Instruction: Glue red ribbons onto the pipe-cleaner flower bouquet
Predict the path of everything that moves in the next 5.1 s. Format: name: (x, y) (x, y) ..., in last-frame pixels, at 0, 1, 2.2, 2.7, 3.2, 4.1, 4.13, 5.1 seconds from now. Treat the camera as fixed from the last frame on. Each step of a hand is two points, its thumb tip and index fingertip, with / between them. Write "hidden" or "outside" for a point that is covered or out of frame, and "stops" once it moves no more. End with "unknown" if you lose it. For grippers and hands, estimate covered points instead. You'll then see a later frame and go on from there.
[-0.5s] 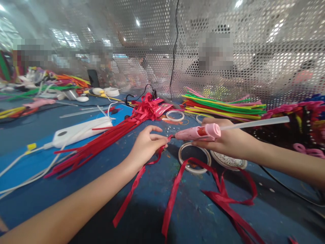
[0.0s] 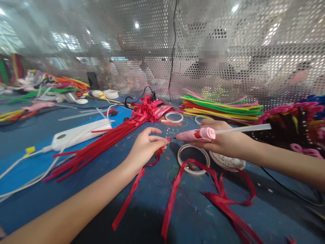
pink hot glue gun: (197, 135) (198, 124) hidden (201, 126) stops
pink pipe-cleaner bouquet with black stems: (289, 133) (289, 133) (289, 133) (289, 133) (289, 133) (289, 133) (289, 133) (294, 148)
red satin ribbon: (137, 180) (141, 179) hidden hidden outside hidden hidden hidden
right hand: (194, 143)/(188, 139) (213, 138)/(214, 138) unknown

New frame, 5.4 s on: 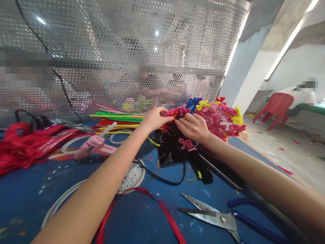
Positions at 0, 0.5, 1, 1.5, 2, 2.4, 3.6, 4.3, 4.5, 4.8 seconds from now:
pink hot glue gun: (94, 146) (94, 146) (94, 146) (94, 146) (94, 146) (94, 146) (94, 146) (106, 129) (113, 126) (142, 117)
pink pipe-cleaner bouquet with black stems: (180, 137) (181, 137) (181, 137) (180, 137) (182, 136) (183, 137) (180, 150) stops
red satin ribbon: hidden hidden hidden (181, 128) (185, 147) (185, 147) (179, 170) stops
red satin ribbon: (161, 203) (161, 203) (161, 203) (161, 203) (161, 203) (161, 203) (179, 208) (158, 213) (159, 189) (152, 192)
left hand: (173, 118)/(170, 115) (174, 117)/(170, 115) (173, 118)/(169, 115) (173, 118)/(169, 115) (175, 117)/(169, 115) (174, 119)/(168, 116) (169, 232)/(168, 225) outside outside outside
right hand: (178, 123)/(177, 125) (177, 123)/(175, 125) (179, 125)/(178, 119) (194, 142)/(190, 137) (210, 176)/(204, 173) (214, 168)/(210, 167) (131, 147)/(136, 140) (91, 139)/(101, 146) (99, 135)/(109, 145) (129, 127)/(135, 138)

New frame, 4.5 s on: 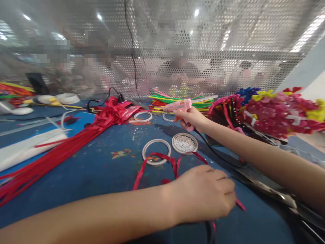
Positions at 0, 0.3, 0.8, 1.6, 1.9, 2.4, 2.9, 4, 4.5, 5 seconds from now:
pink hot glue gun: (181, 106) (220, 101) (297, 141) hidden hidden outside outside hidden hidden hidden
red satin ribbon: (229, 120) (229, 120) (229, 120) (229, 120) (229, 120) (229, 120) (229, 120) (229, 120) (229, 120) (245, 124)
red satin ribbon: (208, 163) (204, 165) (219, 199) (218, 193) (214, 192) (209, 193) (209, 194) (219, 198) (217, 198) (216, 201)
left hand: (226, 198)/(223, 199) (234, 203)/(224, 203) (237, 200)/(229, 195) (230, 187)/(216, 175) (226, 184)/(205, 167) (230, 186)/(210, 170) (229, 186)/(212, 170) (242, 196)/(219, 176) (249, 201)/(218, 176) (246, 201)/(216, 177)
right hand: (173, 111)/(176, 120) (204, 106)/(204, 117) (254, 138)/(245, 146) outside/(310, 207) (316, 237)/(287, 211) (300, 233)/(283, 218) (295, 230)/(275, 213) (229, 142)/(225, 140) (198, 138)/(203, 133) (240, 137)/(245, 138)

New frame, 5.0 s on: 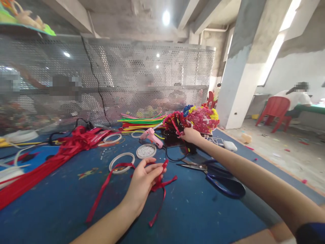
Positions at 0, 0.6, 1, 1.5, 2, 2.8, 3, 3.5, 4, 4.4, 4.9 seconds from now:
pink pipe-cleaner bouquet with black stems: (178, 129) (202, 120) (211, 124) (214, 130) (209, 131) (209, 132) (209, 131) (216, 116) (211, 118) (200, 128) (195, 133)
red satin ribbon: (176, 127) (201, 134) (210, 134) (219, 129) (211, 128) (209, 128) (209, 128) (206, 125) (204, 123) (200, 137) (196, 138)
red satin ribbon: (159, 178) (164, 150) (197, 147) (196, 150) (192, 153) (200, 155) (200, 155) (202, 126) (193, 144) (197, 141) hidden
left hand: (165, 166)/(155, 160) (170, 123)/(153, 119) (190, 97)/(176, 85) (193, 103)/(191, 92) (194, 107)/(192, 93) (201, 108)/(199, 97) (199, 110)/(204, 99) (213, 122)/(208, 119) (202, 113)/(196, 112) (152, 117)/(148, 115) (170, 179)/(169, 179)
right hand: (181, 136)/(184, 136) (199, 124)/(194, 130) (202, 133)/(196, 134) (201, 140)/(204, 144) (198, 142)/(204, 147) (198, 144)/(205, 148) (198, 143)/(205, 148) (207, 129)/(210, 130) (209, 125)/(206, 131) (200, 131)/(201, 138) unknown

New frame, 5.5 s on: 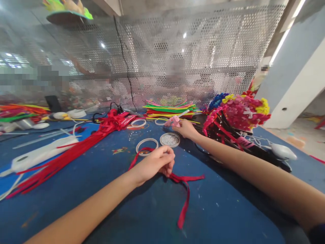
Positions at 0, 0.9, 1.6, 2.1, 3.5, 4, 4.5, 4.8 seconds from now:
pink hot glue gun: (173, 123) (245, 153) (239, 178) (244, 189) (243, 186) (212, 170) (193, 159) (184, 182)
red satin ribbon: (227, 134) (227, 134) (227, 134) (227, 134) (227, 134) (227, 134) (235, 143) (240, 148)
red satin ribbon: (180, 179) (183, 187) (181, 180) (179, 181) (180, 179) (191, 184) (168, 190) (168, 194)
left hand: (177, 156)/(174, 160) (192, 178)/(189, 176) (187, 166)/(185, 164) (187, 169)/(178, 159) (187, 167)/(178, 161) (191, 171)/(178, 165) (172, 167)/(164, 159) (179, 169)/(174, 160)
right hand: (173, 127)/(178, 131) (234, 160)/(232, 164) (228, 181)/(214, 161) (229, 201)/(227, 198) (224, 187)/(209, 170) unknown

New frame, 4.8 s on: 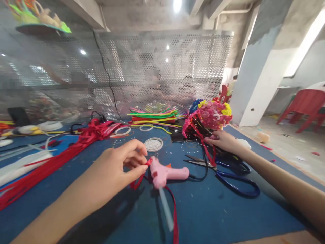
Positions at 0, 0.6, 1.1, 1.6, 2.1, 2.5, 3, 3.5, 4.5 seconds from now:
pink pipe-cleaner bouquet with black stems: (206, 135) (213, 121) (213, 109) (217, 123) (211, 130) stops
red satin ribbon: (211, 143) (216, 125) (217, 121) (227, 142) (220, 149) (219, 153) (219, 157) (219, 158) (220, 154)
red satin ribbon: (203, 146) (200, 136) (190, 126) (202, 143) (195, 148) (194, 148) (194, 149) (194, 149) (195, 146)
red satin ribbon: (137, 183) (127, 154) (153, 145) (197, 137) (192, 137) (190, 135) (184, 133) (189, 133) (196, 125)
left hand: (151, 164)/(147, 158) (136, 132)/(124, 127) (169, 88)/(151, 80) (212, 82)/(209, 73) (197, 91)/(198, 85) (191, 89)/(192, 83) (185, 93)/(188, 84) (191, 93)/(193, 84) (194, 91)/(186, 82)
right hand: (207, 136)/(212, 139) (215, 123)/(215, 130) (218, 110)/(211, 119) (214, 125)/(213, 140) (209, 134)/(207, 150) (207, 134)/(205, 150) (209, 134)/(205, 148) stops

